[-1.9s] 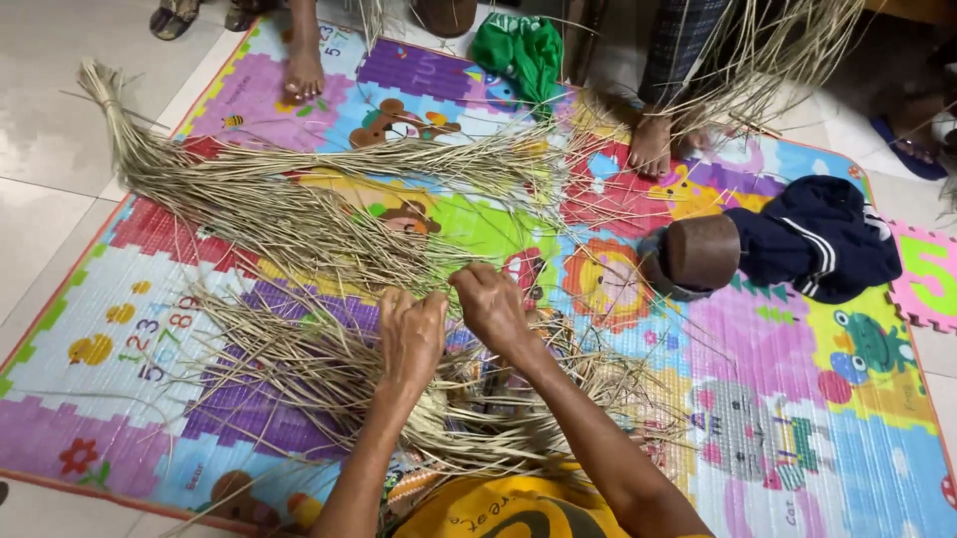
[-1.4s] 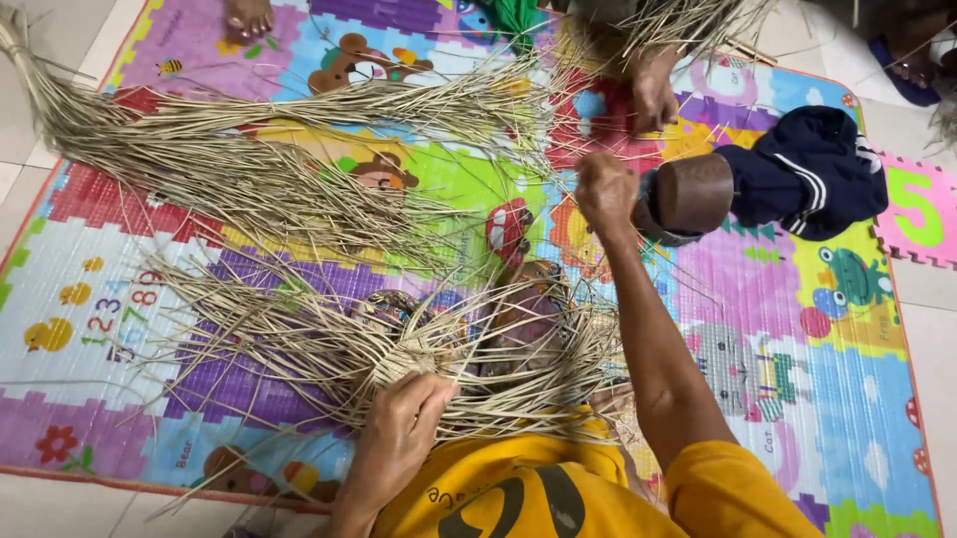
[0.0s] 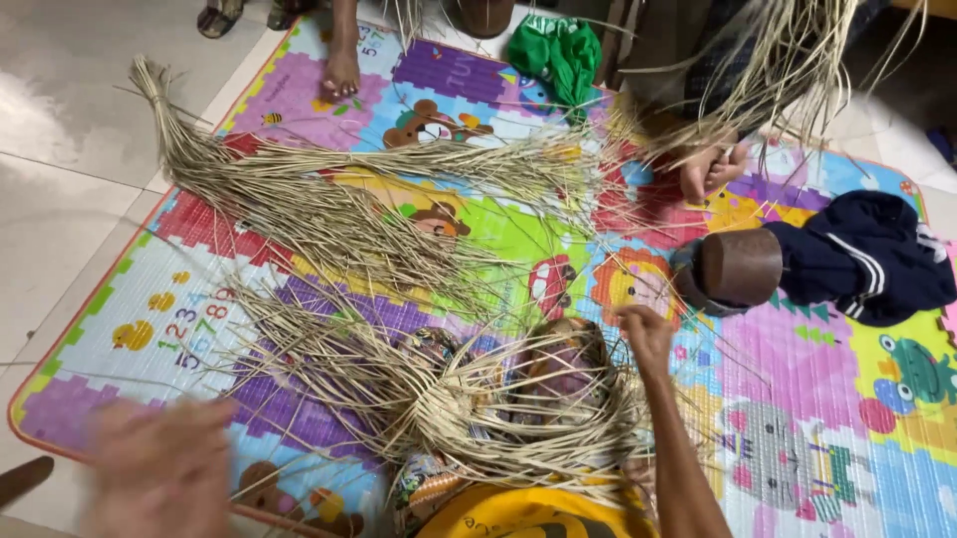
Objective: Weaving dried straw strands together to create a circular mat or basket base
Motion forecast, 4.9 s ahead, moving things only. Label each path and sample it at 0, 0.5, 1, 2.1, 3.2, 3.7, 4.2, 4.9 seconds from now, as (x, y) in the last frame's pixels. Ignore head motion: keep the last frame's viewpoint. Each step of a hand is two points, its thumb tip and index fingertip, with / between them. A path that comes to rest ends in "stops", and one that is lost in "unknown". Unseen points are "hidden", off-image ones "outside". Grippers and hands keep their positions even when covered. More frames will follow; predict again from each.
single dried straw strand: (434, 359) (484, 333) (495, 323) (425, 294) (414, 281) (492, 425) (151, 350) (342, 529)
left hand: (227, 402)/(232, 387) (477, 350)/(481, 344) (448, 356)/(452, 354) (159, 327)/(170, 313) (90, 338)/(98, 339) unknown
right hand: (619, 308)/(609, 307) (498, 322)/(479, 327) (534, 303)/(537, 306) (687, 268)/(684, 259) (734, 252)/(727, 251) (898, 305)/(883, 296) (833, 269)/(832, 278) (517, 284)/(508, 278)

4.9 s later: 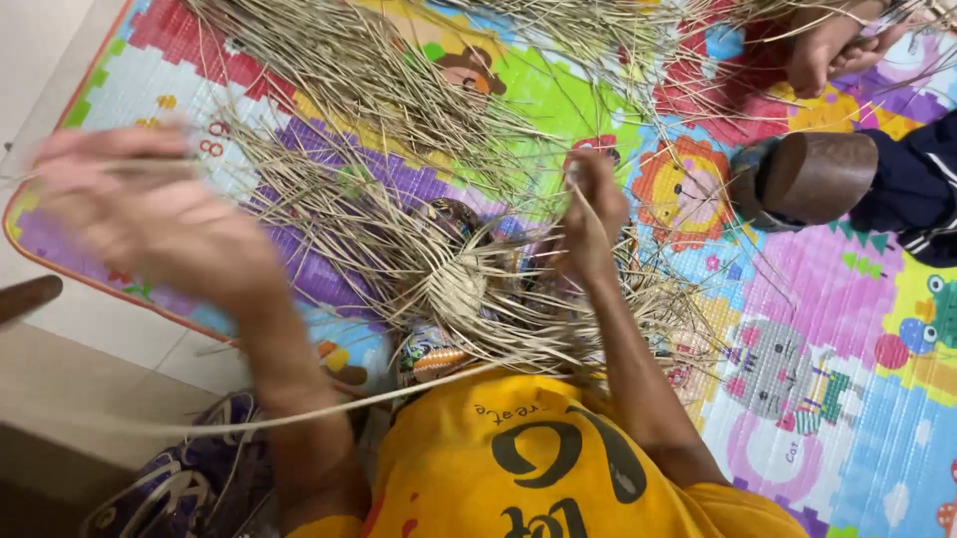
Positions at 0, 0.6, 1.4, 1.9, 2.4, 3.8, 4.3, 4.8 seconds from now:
round woven straw base with long loose ends: (455, 288) (455, 288) (450, 290) (445, 297) (449, 312) (452, 325) (456, 319) (461, 322)
single dried straw strand: (359, 400) (470, 205) (362, 270) (430, 279) (435, 289) (424, 311) hidden hidden
left hand: (88, 165)/(94, 144) (450, 213)/(460, 198) (327, 293)/(322, 275) (411, 292)/(414, 285) (421, 299)/(422, 298) (428, 321)/(428, 312) (428, 312)/(431, 309) (438, 304)/(440, 303)
right hand: (576, 166)/(568, 156) (481, 212)/(480, 193) (458, 261)/(464, 265) (451, 274)/(454, 279) (457, 279)/(462, 283) (430, 314)/(432, 306) (442, 305)/(442, 295) (451, 325)/(456, 325)

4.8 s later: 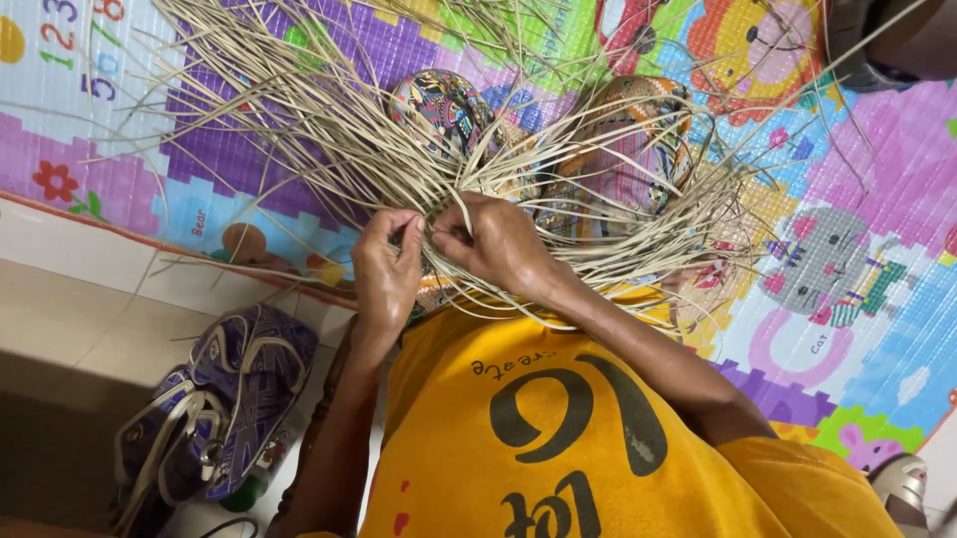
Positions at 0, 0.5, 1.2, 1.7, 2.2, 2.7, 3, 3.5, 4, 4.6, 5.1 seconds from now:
round woven straw base with long loose ends: (449, 239) (462, 235) (459, 236) (466, 238) (461, 243) (439, 251) (429, 243) (434, 249) (460, 241) (457, 238) (467, 233)
left hand: (417, 219)/(421, 216) (435, 232)/(438, 222) (436, 216)/(439, 239) (446, 222)/(444, 232) (442, 248)/(440, 223) (417, 234)/(406, 231) (402, 225)/(401, 222) (400, 227)/(402, 218) (439, 208)/(429, 241) (433, 212)/(433, 224) (437, 217)/(435, 227)
right hand: (436, 245)/(443, 242) (432, 207)/(440, 198) (457, 242)/(463, 232) (450, 252)/(465, 244) (448, 223)/(455, 215) (435, 228)/(423, 188) (438, 238)/(429, 220) (441, 237)/(436, 218) (461, 255)/(475, 245) (455, 240)/(469, 236) (456, 202)/(464, 191)

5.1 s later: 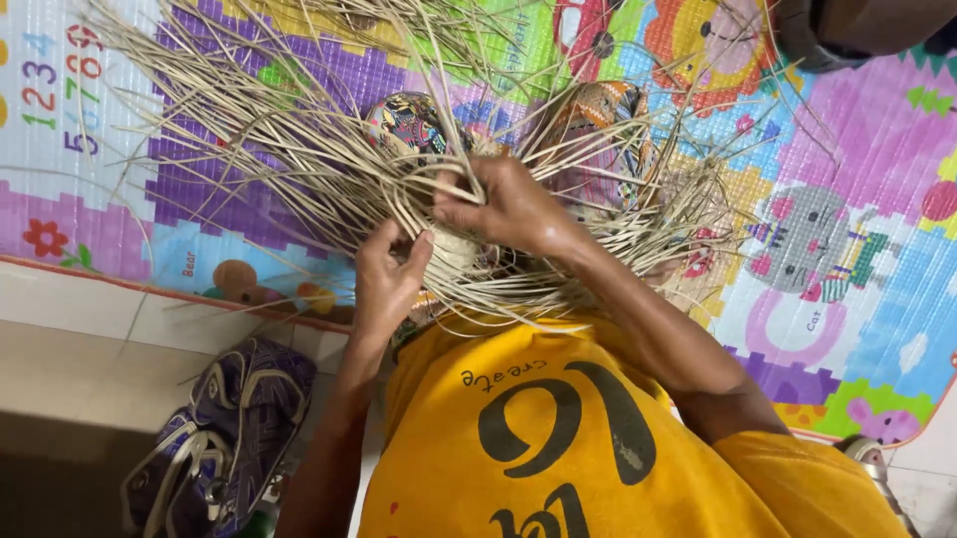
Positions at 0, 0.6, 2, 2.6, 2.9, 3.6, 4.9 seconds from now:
left hand: (423, 233)/(422, 242) (426, 227)/(429, 237) (413, 237)/(418, 244) (413, 235)/(417, 271) (416, 223)/(418, 257) (422, 222)/(425, 227) (416, 226)/(414, 222)
right hand: (436, 218)/(444, 207) (447, 246)/(448, 234) (410, 218)/(423, 210) (426, 242)/(437, 235) (435, 247)/(440, 238) (467, 254)/(487, 255) (463, 230)/(448, 224)

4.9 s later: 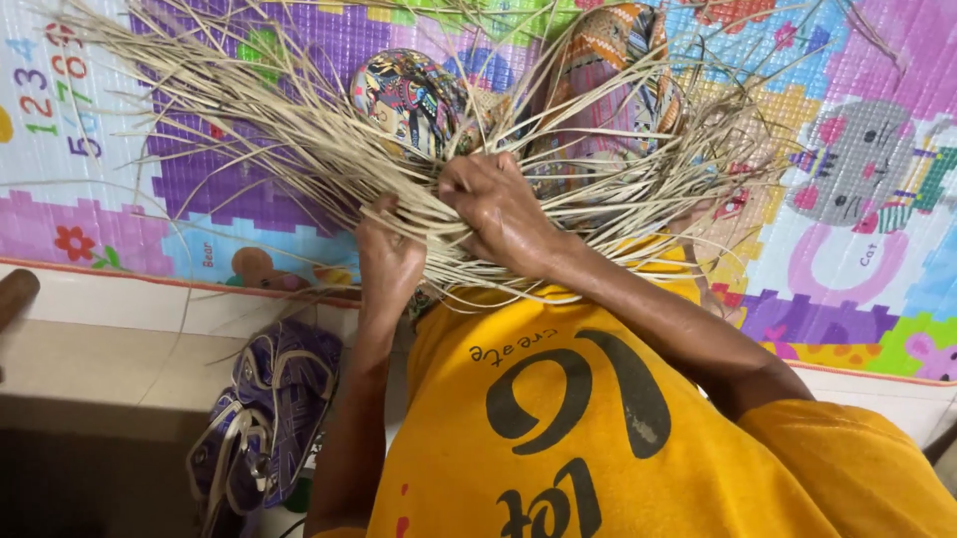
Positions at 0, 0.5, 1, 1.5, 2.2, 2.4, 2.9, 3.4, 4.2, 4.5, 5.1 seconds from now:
round woven straw base with long loose ends: (441, 232) (383, 154) (392, 156) (375, 154) (411, 170) (417, 175) (422, 182) (413, 190) (426, 176) (419, 179) (409, 187)
left hand: (418, 213)/(416, 209) (332, 150)/(342, 160) (335, 164)/(339, 160) (319, 156)/(326, 155) (352, 151)/(356, 154) (361, 163)/(370, 166) (364, 172)/(369, 172) (113, 204)/(147, 201) (352, 146)/(325, 102) (280, 110)/(249, 64) (367, 219)/(328, 211)
right hand: (465, 211)/(449, 207) (812, 67)/(862, 22) (429, 260)/(414, 194) (421, 242)/(388, 194) (515, 262)/(488, 202) (461, 277)/(443, 190) (423, 284)/(400, 198) (419, 271)/(394, 199) (474, 220)/(442, 213) (464, 225)/(424, 208) (439, 242)/(409, 213)

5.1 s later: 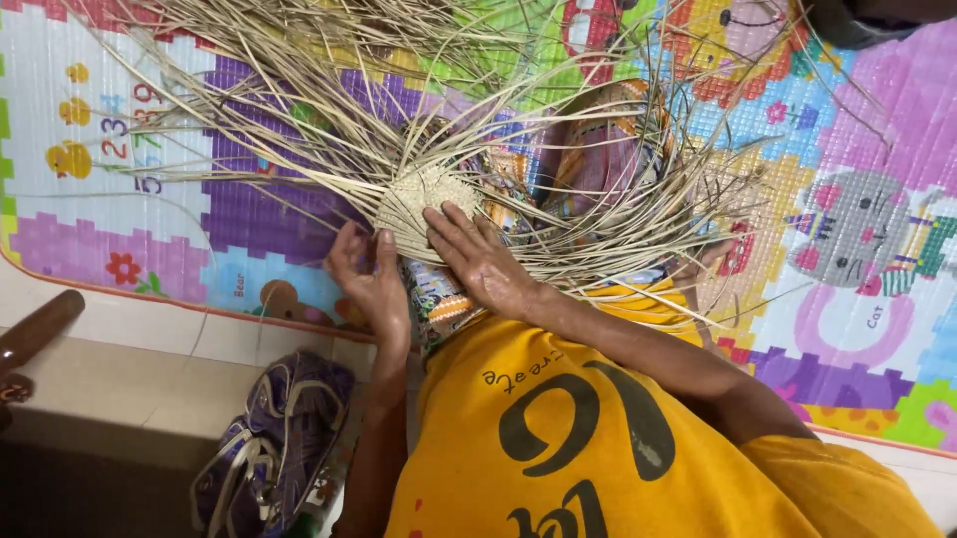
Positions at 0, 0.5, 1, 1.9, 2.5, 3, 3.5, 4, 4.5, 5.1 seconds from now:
round woven straw base with long loose ends: (428, 208) (433, 202) (435, 204) (448, 201) (462, 224) (458, 226) (460, 221) (461, 208) (490, 229) (477, 199)
single dried straw strand: hidden hidden hidden hidden hidden hidden (494, 41) (739, 131) (482, 180) (503, 152)
left hand: (387, 235)/(352, 227) (388, 214)/(387, 213) (384, 199)/(375, 195) (393, 193)/(392, 181) (421, 227)/(401, 205) (417, 219)/(400, 196) (412, 203)/(410, 212) (417, 183)/(397, 193) (482, 201)/(484, 172) (139, 233)/(119, 224)
right hand: (452, 261)/(426, 232) (454, 260)/(427, 227) (478, 264)/(457, 238) (471, 261)/(456, 206) (432, 129)/(459, 106) (536, 90)/(534, 92) (525, 38)/(529, 36) outside (488, 195)/(487, 187) (708, 81)/(710, 67)

